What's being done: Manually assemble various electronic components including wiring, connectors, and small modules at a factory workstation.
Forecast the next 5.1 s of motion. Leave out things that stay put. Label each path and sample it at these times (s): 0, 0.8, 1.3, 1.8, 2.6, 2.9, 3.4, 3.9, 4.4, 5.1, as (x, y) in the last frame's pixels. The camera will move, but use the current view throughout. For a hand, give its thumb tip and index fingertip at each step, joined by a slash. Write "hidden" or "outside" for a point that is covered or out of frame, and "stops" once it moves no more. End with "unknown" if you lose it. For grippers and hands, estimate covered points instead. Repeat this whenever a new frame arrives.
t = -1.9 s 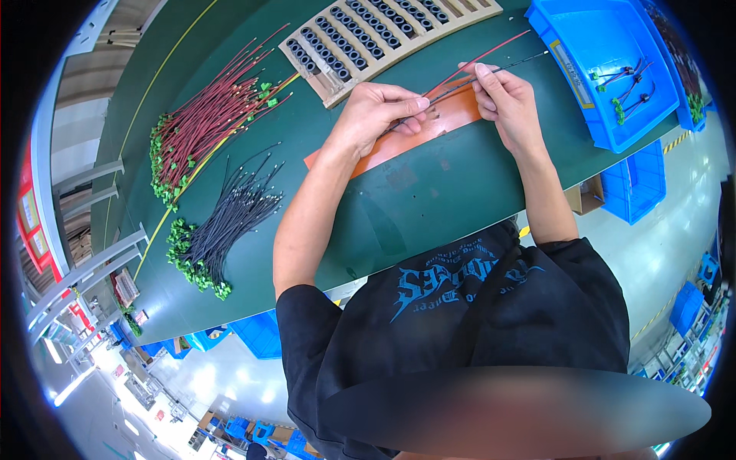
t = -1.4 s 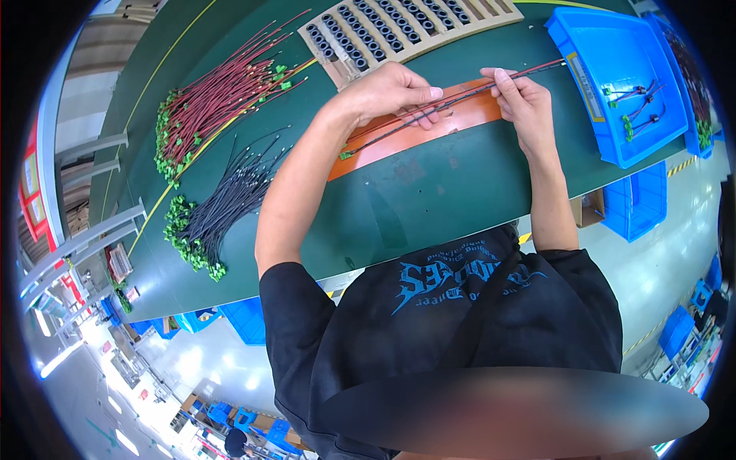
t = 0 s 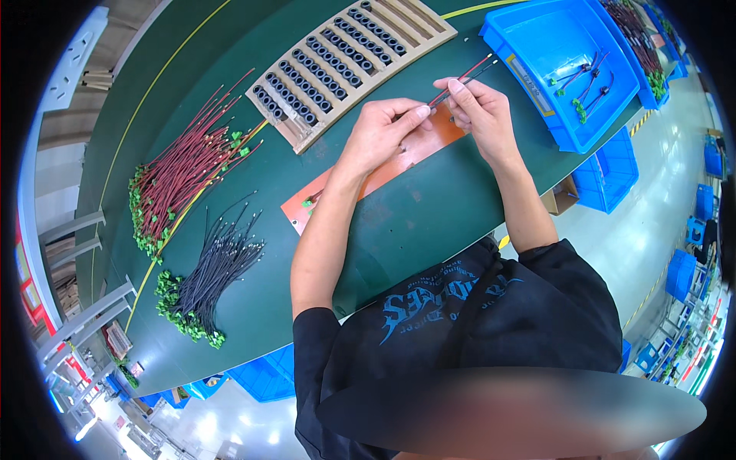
red and black wire pair with green connectors: (435, 103) (441, 108) (436, 107) (397, 114) (394, 133) (371, 141) (363, 145) (363, 107) (357, 100) (353, 107)
black ferrite ring: hidden (483, 78) (457, 88) (431, 102) hidden hidden (373, 132) (371, 128) stops
left hand: (426, 112)/(431, 115) (432, 121)/(435, 123) (429, 118)/(432, 118) (420, 113)/(418, 111) (434, 73)/(441, 63) (437, 59)/(443, 44) (329, 112)/(325, 101) (356, 135)/(350, 127) (353, 134)/(346, 126) (349, 133)/(340, 131)
right hand: (454, 83)/(437, 85) (497, 66)/(484, 57) (470, 73)/(463, 54) (443, 83)/(419, 79) (419, 92)/(413, 106) (375, 112)/(382, 117) (366, 117)/(371, 125) (368, 113)/(371, 122) (366, 112)/(370, 123) (363, 111)/(360, 117)

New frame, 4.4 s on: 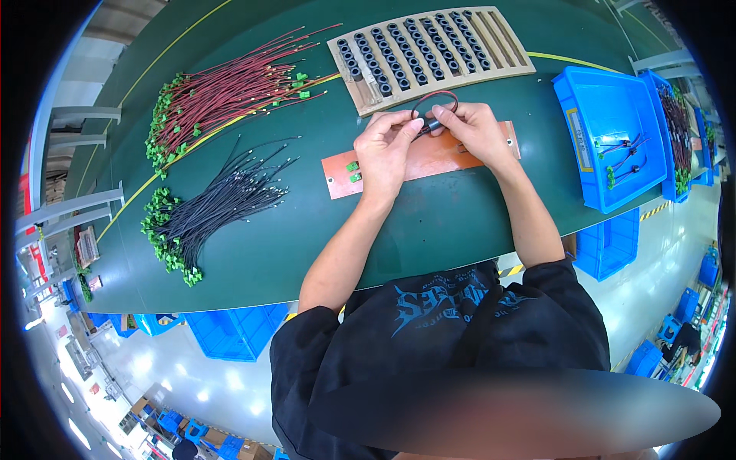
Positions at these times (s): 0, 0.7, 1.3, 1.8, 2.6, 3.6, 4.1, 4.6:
red and black wire pair with green connectors: (432, 95) (427, 100) (423, 108) (424, 106) (423, 104) (421, 117) (429, 134) (427, 127)
left hand: (418, 124)/(414, 113) (414, 121)/(407, 116) (410, 124)/(402, 122) (410, 124)/(403, 122) (409, 123)/(403, 119) (413, 133)/(411, 131) (416, 141)/(412, 136) (423, 139)/(417, 136)
right hand: (436, 109)/(432, 121) (436, 107)/(427, 111) (437, 108)/(425, 111) (436, 107)/(424, 112) (435, 108)/(423, 112) (436, 113)/(433, 105) (436, 116)/(446, 115) (438, 121)/(439, 111)

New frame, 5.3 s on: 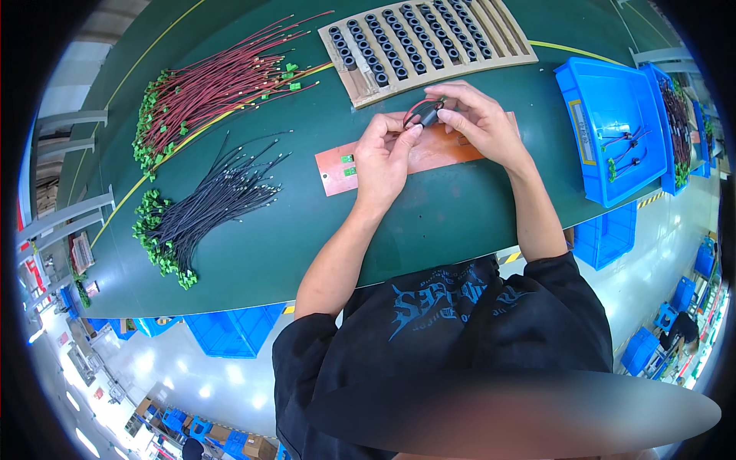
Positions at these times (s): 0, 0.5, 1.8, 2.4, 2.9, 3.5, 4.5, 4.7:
red and black wire pair with green connectors: (417, 107) (425, 115) (422, 116) (418, 112) (432, 129) (428, 129) (430, 133) (436, 139)
black ferrite ring: (428, 117) (433, 122) (425, 118) (424, 120) (426, 121) (421, 118) (434, 127) (438, 131)
left hand: (413, 128)/(409, 129) (413, 127)/(410, 128) (408, 127)/(399, 127) (406, 125)/(397, 126) (419, 133)/(413, 133) (419, 134)/(415, 130) (428, 141)/(422, 131) (428, 145)/(424, 136)
right hand: (443, 113)/(433, 95) (451, 120)/(444, 110) (446, 110)/(442, 103) (446, 119)/(443, 104) (441, 114)/(444, 107) (454, 114)/(447, 107) (478, 101)/(472, 95) (453, 122)/(448, 115)

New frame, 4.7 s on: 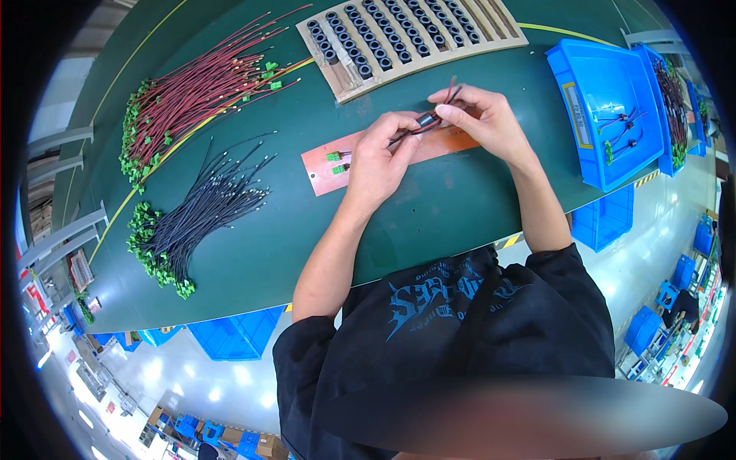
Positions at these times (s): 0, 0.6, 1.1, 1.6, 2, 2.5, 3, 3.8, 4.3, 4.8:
red and black wire pair with green connectors: (425, 129) (427, 140) (423, 146) (419, 150) (416, 146) (446, 120) (414, 146) (447, 116) stops
black ferrite ring: (427, 120) (430, 133) (425, 136) (422, 142) (421, 140) (410, 127) (412, 143) hidden hidden hidden
left hand: (417, 136)/(413, 126) (418, 151)/(422, 120) (421, 147)/(422, 131) (422, 150)/(421, 135) (449, 149)/(443, 125) (440, 123)/(438, 125) (431, 125)/(434, 114) (441, 121)/(439, 119) stops
right hand: (443, 110)/(437, 103) (446, 118)/(444, 116) (449, 122)/(443, 121) (462, 123)/(454, 119) (463, 122)/(458, 128) (469, 111)/(448, 112) (466, 113)/(447, 105) (473, 111)/(452, 107) (472, 113)/(455, 127) (466, 113)/(448, 111)

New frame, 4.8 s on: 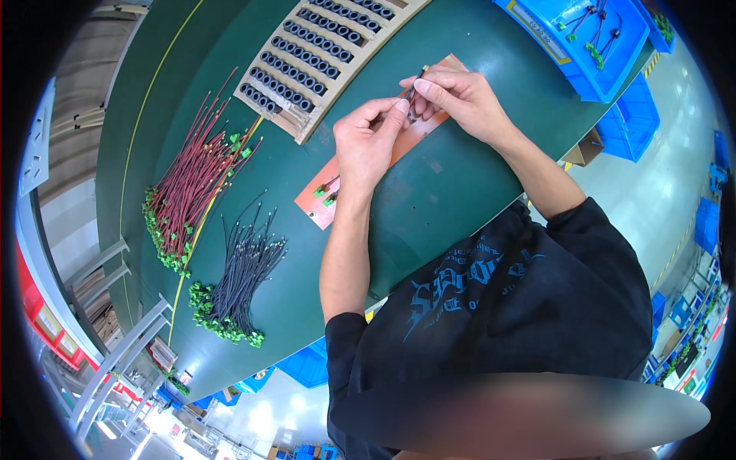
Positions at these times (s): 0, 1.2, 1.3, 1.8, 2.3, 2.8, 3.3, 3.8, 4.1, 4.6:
red and black wire pair with green connectors: (409, 98) (392, 143) (392, 143) (395, 139) (396, 132) (434, 90) (437, 84) (391, 136) (389, 138) (394, 132)
left hand: (404, 106)/(406, 103) (397, 141)/(387, 131) (396, 142)/(387, 130) (398, 138)/(390, 127) (403, 134)/(394, 124) (425, 97)/(423, 95) (427, 95)/(428, 95) (429, 93)/(427, 98) (429, 98)/(429, 100) (438, 89)/(435, 90)
right hand: (420, 85)/(405, 90) (427, 97)/(431, 95) (429, 95)/(434, 95) (436, 83)/(439, 108) (440, 76)/(444, 98) (440, 77)/(441, 100) (437, 79)/(431, 90) (435, 86)/(443, 96) (435, 88)/(448, 94) (444, 77)/(458, 84)

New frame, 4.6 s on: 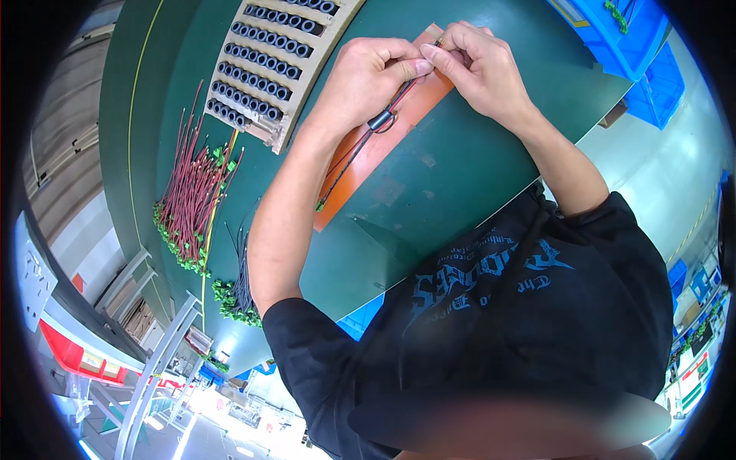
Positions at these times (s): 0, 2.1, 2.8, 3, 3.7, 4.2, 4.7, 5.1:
red and black wire pair with green connectors: (376, 124) (390, 108) stops
black ferrite ring: (379, 120) (387, 114) (392, 105) (389, 111) (388, 113) (390, 110) stops
left hand: (424, 66)/(421, 66) (398, 119)/(386, 105) (393, 109)/(385, 98) (396, 113)/(388, 102) (396, 111)/(385, 107) (397, 111)/(385, 102) stops
right hand: (428, 52)/(447, 58) (434, 47)/(442, 43) (428, 45)/(433, 38) (428, 48)/(434, 41) (426, 44)/(431, 52) (430, 46)/(439, 50) (433, 39)/(440, 49) (413, 53)/(395, 55)

